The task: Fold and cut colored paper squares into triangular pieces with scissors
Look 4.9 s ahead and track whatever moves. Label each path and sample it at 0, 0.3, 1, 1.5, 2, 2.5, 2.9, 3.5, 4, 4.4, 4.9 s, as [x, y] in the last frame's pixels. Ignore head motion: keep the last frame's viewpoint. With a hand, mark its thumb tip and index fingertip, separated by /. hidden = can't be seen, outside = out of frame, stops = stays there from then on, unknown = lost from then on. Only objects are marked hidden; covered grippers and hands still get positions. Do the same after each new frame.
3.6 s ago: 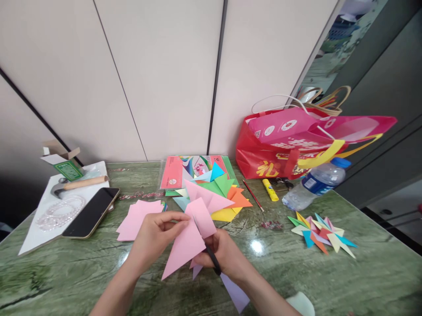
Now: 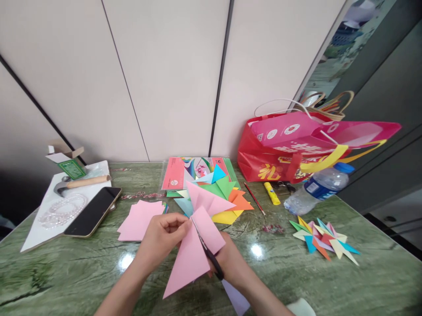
black-handled scissors: [211, 257] [209, 257] [210, 256] [210, 257] [245, 217] [214, 239] [211, 241] [215, 233] [239, 223] [229, 215] [246, 210]
folded pink paper triangle: hidden hidden hidden hidden [186, 256] [177, 253] [173, 256] stops
pink paper strip: hidden hidden hidden hidden [195, 222] [195, 222] [194, 221] [186, 202] [239, 241] stops
folded pink paper triangle: [195, 266] [195, 266] [195, 266] [195, 266] [195, 266] [195, 266] [195, 266] [195, 266] [212, 251] [191, 269] [187, 261]
folded purple paper triangle: [198, 274] [198, 274] [198, 274] [198, 274] [198, 274] [198, 274] [198, 274] [198, 274] [210, 260] [202, 263] [198, 261]
left hand: [194, 225]/[192, 233] [195, 225]/[192, 236] [192, 225]/[190, 236] [194, 226]/[192, 235] [191, 225]/[191, 235] [178, 226]/[184, 225] [185, 227]/[192, 226] [181, 208]/[185, 207] [210, 275]/[226, 250] [197, 267]/[210, 259] [188, 209]/[186, 200]
right hand: [199, 262]/[204, 261] [193, 261]/[199, 252] [195, 263]/[207, 258] [201, 260]/[203, 262] [235, 210]/[235, 210] [207, 249]/[209, 235] [215, 250]/[209, 246] [200, 234]/[207, 226] [240, 223]/[235, 218] [232, 217]/[226, 207] [231, 208]/[238, 206]

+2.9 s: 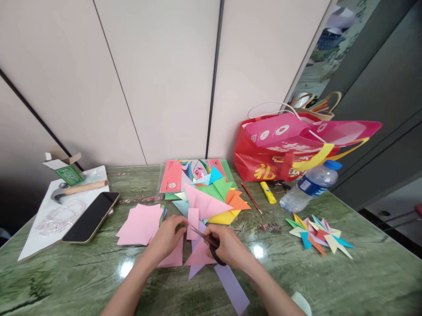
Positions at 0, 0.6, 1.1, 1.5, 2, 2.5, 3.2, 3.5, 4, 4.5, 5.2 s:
black-handled scissors: [210, 241] [213, 233] [236, 223] [227, 215] [242, 210] [241, 208] [214, 221] [206, 226] [200, 243] [201, 243] [206, 236]
pink paper strip: [193, 223] [184, 204] [235, 238] stops
large folded pink paper: [206, 203] [206, 203] [206, 203] [204, 205] [205, 193] [197, 220] [195, 203] [183, 192] [179, 194] stops
folded pink paper triangle: [199, 254] [199, 254] [211, 251] [190, 270] [186, 261] stops
folded purple paper triangle: [195, 270] [195, 270] [208, 260] [201, 263] [195, 258] stops
left hand: [184, 229]/[191, 227] [179, 210]/[183, 209] [209, 275]/[224, 250] [197, 268]/[209, 260] [186, 211]/[184, 202] [189, 218]/[180, 234] [196, 216]/[197, 224] [183, 207]/[184, 215] [183, 209]/[184, 215] [186, 211]/[188, 221] [184, 209]/[186, 217]
right hand: [214, 250]/[208, 247] [198, 234]/[205, 227] [238, 223]/[233, 218] [230, 217]/[223, 207] [228, 208]/[234, 206] [229, 206]/[235, 203] [195, 217]/[211, 210] [189, 227]/[197, 217] [188, 252]/[185, 241] [189, 250]/[187, 240] [191, 240]/[197, 231]

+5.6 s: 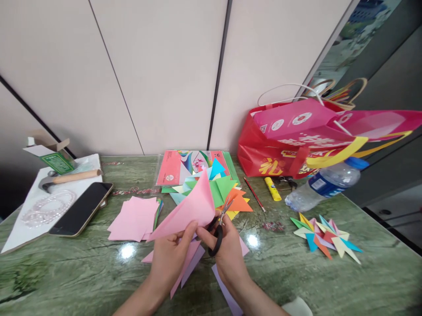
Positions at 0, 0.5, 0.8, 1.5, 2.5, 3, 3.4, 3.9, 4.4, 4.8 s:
black-handled scissors: [219, 228] [220, 229] [221, 229] [196, 258] [196, 258] [196, 258] [196, 258] [197, 256] stops
large folded pink paper: [192, 211] [193, 207] [188, 208] [172, 201] stops
left hand: [198, 226]/[203, 240] [194, 222]/[183, 255] [197, 223]/[199, 244] [182, 213]/[178, 222] [188, 215]/[178, 224] [188, 216]/[177, 223] [188, 216]/[177, 224] [187, 216]/[178, 223] stops
right hand: [195, 230]/[209, 218] [200, 226]/[208, 219] [201, 223]/[211, 215] [174, 282]/[178, 251] [177, 280]/[177, 251] [179, 282]/[180, 252] [177, 282]/[180, 253] [176, 276]/[180, 255] [176, 269]/[182, 256] [177, 262]/[181, 256]

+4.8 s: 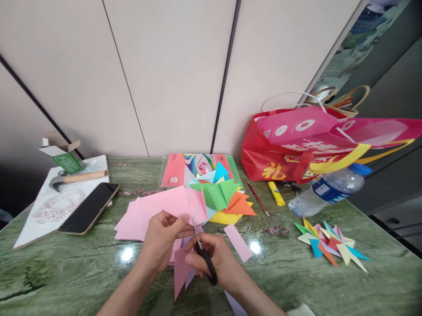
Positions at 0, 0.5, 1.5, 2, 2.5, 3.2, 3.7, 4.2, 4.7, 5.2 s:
large folded pink paper: [179, 203] [178, 202] [179, 201] [185, 202] [191, 203] [192, 202] [192, 202] [197, 203] stops
left hand: [194, 215]/[186, 221] [193, 214]/[185, 216] [187, 214]/[188, 200] [185, 214]/[187, 203] [190, 219]/[192, 206] stops
right hand: [184, 260]/[187, 256] [184, 255]/[189, 257] [183, 255]/[188, 257] [183, 263]/[188, 247] [185, 265]/[189, 247] [185, 259]/[191, 252] [186, 256]/[191, 253] [185, 258]/[190, 250] [185, 255]/[191, 252] [186, 252]/[192, 253]

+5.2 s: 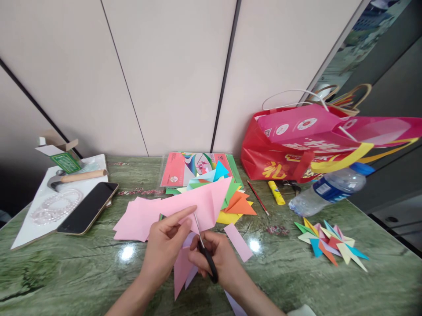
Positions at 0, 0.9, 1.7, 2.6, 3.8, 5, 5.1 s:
large folded pink paper: [197, 202] [196, 208] [197, 211] [200, 210] [191, 213] [179, 214] [176, 215]
left hand: [193, 220]/[193, 207] [187, 217]/[188, 203] [188, 218]/[191, 205] [189, 219]/[191, 205] [179, 211]/[168, 184] [160, 229]/[166, 225] [159, 232]/[164, 229]
right hand: [186, 253]/[192, 254] [185, 266]/[188, 244] [186, 269]/[189, 252] [186, 263]/[189, 246] [186, 255]/[189, 252] [187, 263]/[185, 244] [188, 262]/[186, 246]

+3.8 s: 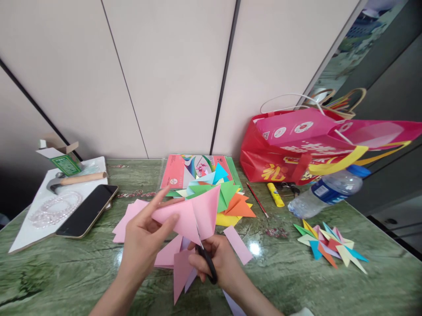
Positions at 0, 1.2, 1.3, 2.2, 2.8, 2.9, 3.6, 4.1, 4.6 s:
large folded pink paper: [191, 215] [179, 216] [176, 217] [176, 227] [174, 225] [179, 224] [185, 235] stops
left hand: [179, 213]/[168, 186] [160, 231]/[166, 227] [159, 233]/[164, 231] [161, 244]/[172, 240] [165, 237]/[181, 221] [167, 237]/[182, 219] [175, 235]/[189, 227] [179, 235]/[182, 206] [178, 237]/[184, 207]
right hand: [186, 257]/[189, 255] [186, 265]/[185, 246] [188, 264]/[186, 249] [192, 294]/[190, 263] [209, 292]/[193, 257] [208, 289]/[193, 258] [200, 283]/[195, 267] [201, 274]/[197, 268] [201, 278]/[198, 269]

